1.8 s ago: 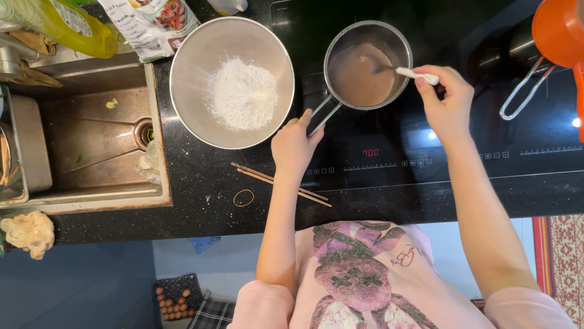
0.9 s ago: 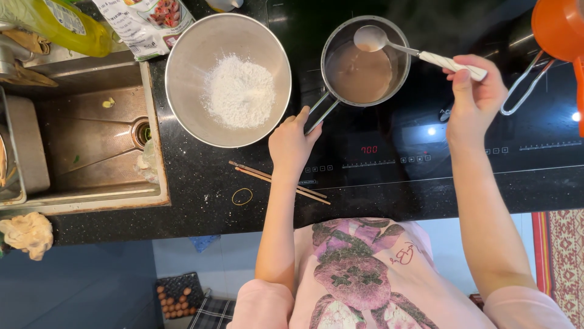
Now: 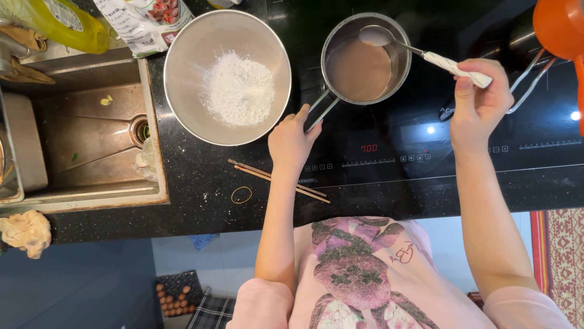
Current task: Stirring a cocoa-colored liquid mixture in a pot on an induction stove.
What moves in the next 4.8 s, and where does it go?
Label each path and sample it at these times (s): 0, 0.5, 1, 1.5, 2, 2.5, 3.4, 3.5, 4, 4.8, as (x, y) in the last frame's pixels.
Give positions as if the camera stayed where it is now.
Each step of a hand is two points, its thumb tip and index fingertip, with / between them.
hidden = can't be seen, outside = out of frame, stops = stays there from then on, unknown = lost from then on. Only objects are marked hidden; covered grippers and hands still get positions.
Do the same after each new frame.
metal spoon with white handle: (424, 55) (424, 57) (423, 58) (413, 65) (412, 66) (411, 65) (407, 68) (407, 67) (406, 59) (385, 42)
right hand: (460, 77)/(461, 72) (457, 79)/(460, 73) (457, 76)/(457, 73) (435, 72)/(437, 71) (434, 76)/(433, 71) (434, 77)/(433, 72) (427, 76)/(427, 71) (426, 77)/(428, 71) (423, 69)/(424, 63) (395, 41)/(399, 33)

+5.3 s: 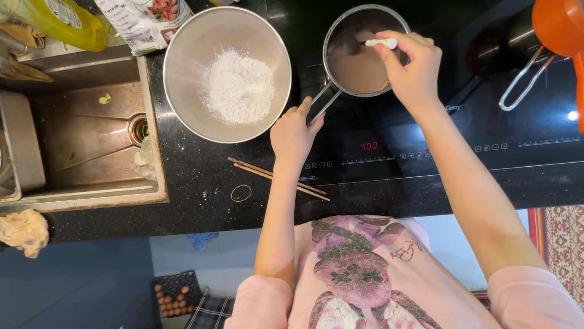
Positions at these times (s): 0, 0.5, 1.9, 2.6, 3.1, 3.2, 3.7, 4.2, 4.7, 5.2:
metal spoon with white handle: (369, 43) (360, 69) (378, 45) (380, 77) (392, 44) (385, 47) (403, 60) (385, 67) (383, 66) (375, 52)
right hand: (380, 48)/(380, 35) (374, 76)/(373, 67) (394, 61)/(383, 56) (395, 76)/(396, 73) (407, 54)/(410, 41) (398, 59)/(402, 42) (424, 48)/(425, 47) (407, 55)/(408, 52) (406, 58)/(407, 56) (388, 60)/(392, 49)

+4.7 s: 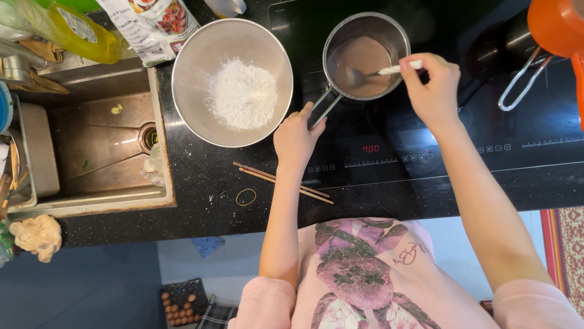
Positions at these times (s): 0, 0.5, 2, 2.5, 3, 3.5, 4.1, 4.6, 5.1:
metal spoon with white handle: (381, 72) (373, 59) (367, 57) (375, 79) (398, 53) (387, 43) (368, 48) (388, 74) (390, 72)
right hand: (403, 63)/(405, 62) (385, 66)/(389, 55) (382, 63)/(382, 51) (389, 74)/(389, 70) (404, 51)/(407, 51) (392, 46)/(395, 42) (383, 51)/(384, 43) (396, 54)/(401, 59) (412, 56)/(409, 57)

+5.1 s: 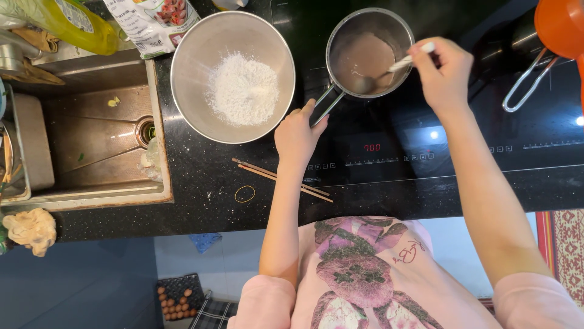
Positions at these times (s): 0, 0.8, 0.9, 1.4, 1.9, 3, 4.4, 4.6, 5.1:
metal spoon with white handle: (393, 68) (401, 56) (402, 56) (403, 57) (406, 55) (405, 53) (404, 56) (404, 58) (399, 64)
left hand: (326, 117)/(312, 100) (334, 123)/(307, 87) (334, 120)/(306, 87) (327, 120)/(309, 96) (324, 118)/(313, 99) stops
right hand: (416, 51)/(413, 52) (425, 63)/(424, 56) (420, 70)/(420, 63) (421, 76)/(420, 67) (426, 75)/(424, 67) (426, 74)/(423, 65) (422, 75)/(421, 67) (425, 73)/(424, 64) (421, 68)/(423, 60)

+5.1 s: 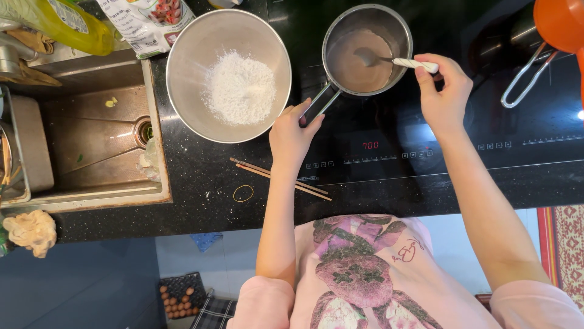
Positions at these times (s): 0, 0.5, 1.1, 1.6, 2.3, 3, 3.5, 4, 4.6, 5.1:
metal spoon with white handle: (395, 61) (388, 68) (395, 64) (409, 49) (410, 50) (403, 52) (404, 53) (409, 51) (401, 48) (394, 41)
right hand: (418, 65)/(419, 57) (414, 69)/(412, 61) (431, 62)/(424, 59) (450, 52)/(443, 46) (442, 60)/(442, 51) (430, 73)/(431, 67) (428, 74)/(429, 68) (429, 74)/(429, 65) (421, 43)/(421, 39) (410, 38)/(413, 30)

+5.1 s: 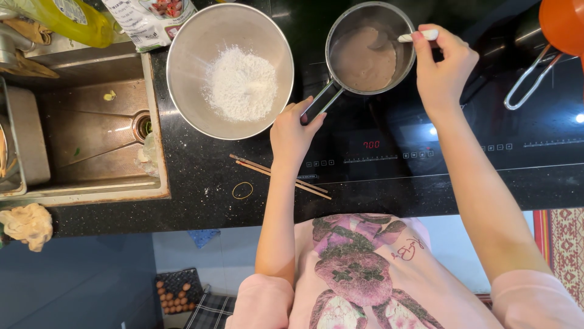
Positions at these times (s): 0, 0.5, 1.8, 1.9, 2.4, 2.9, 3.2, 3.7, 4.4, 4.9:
metal spoon with white handle: (401, 38) (387, 36) (378, 80) (386, 79) (403, 38) (376, 64) (407, 64) (386, 67) (403, 59) (395, 61)
right hand: (418, 36)/(421, 28) (401, 39)/(404, 33) (394, 84)/(391, 77) (402, 80)/(401, 78) (420, 52)/(415, 45) (402, 60)/(397, 56) (427, 49)/(425, 54) (410, 49)/(407, 54) (430, 42)/(426, 45) (421, 48)/(420, 48)

